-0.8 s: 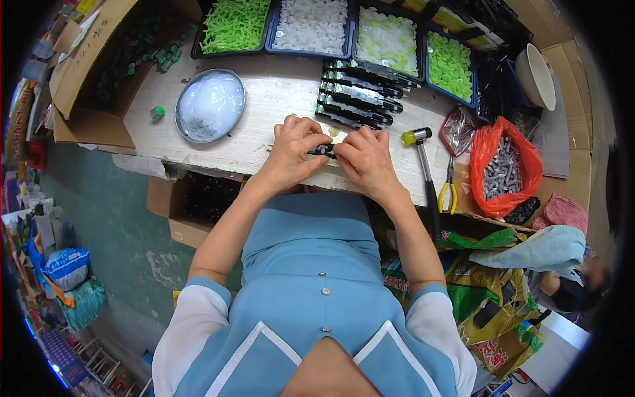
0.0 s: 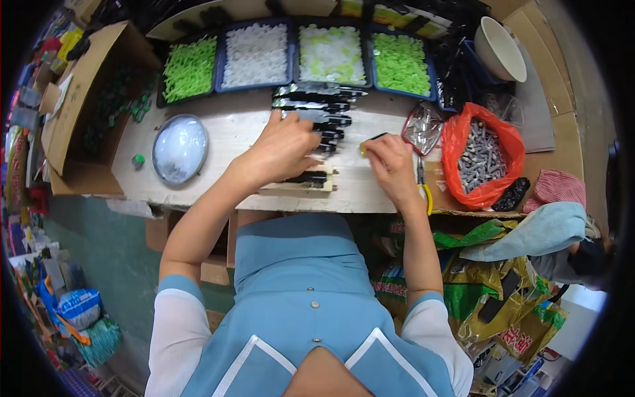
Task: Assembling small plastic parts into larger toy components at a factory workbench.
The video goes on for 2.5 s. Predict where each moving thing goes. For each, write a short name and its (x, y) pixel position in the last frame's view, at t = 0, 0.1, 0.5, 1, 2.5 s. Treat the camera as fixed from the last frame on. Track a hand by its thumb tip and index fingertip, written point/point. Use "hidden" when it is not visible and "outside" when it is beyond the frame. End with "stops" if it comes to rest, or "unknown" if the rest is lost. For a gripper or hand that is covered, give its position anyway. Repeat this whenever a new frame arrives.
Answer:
left hand: (312, 162)/(310, 149) (350, 125)/(347, 114) (381, 76)/(382, 74) (385, 78)/(384, 78) (292, 173)/(297, 164)
right hand: (369, 155)/(366, 149) (395, 145)/(393, 141) (418, 133)/(421, 129) (424, 133)/(421, 130) (316, 160)/(313, 160)

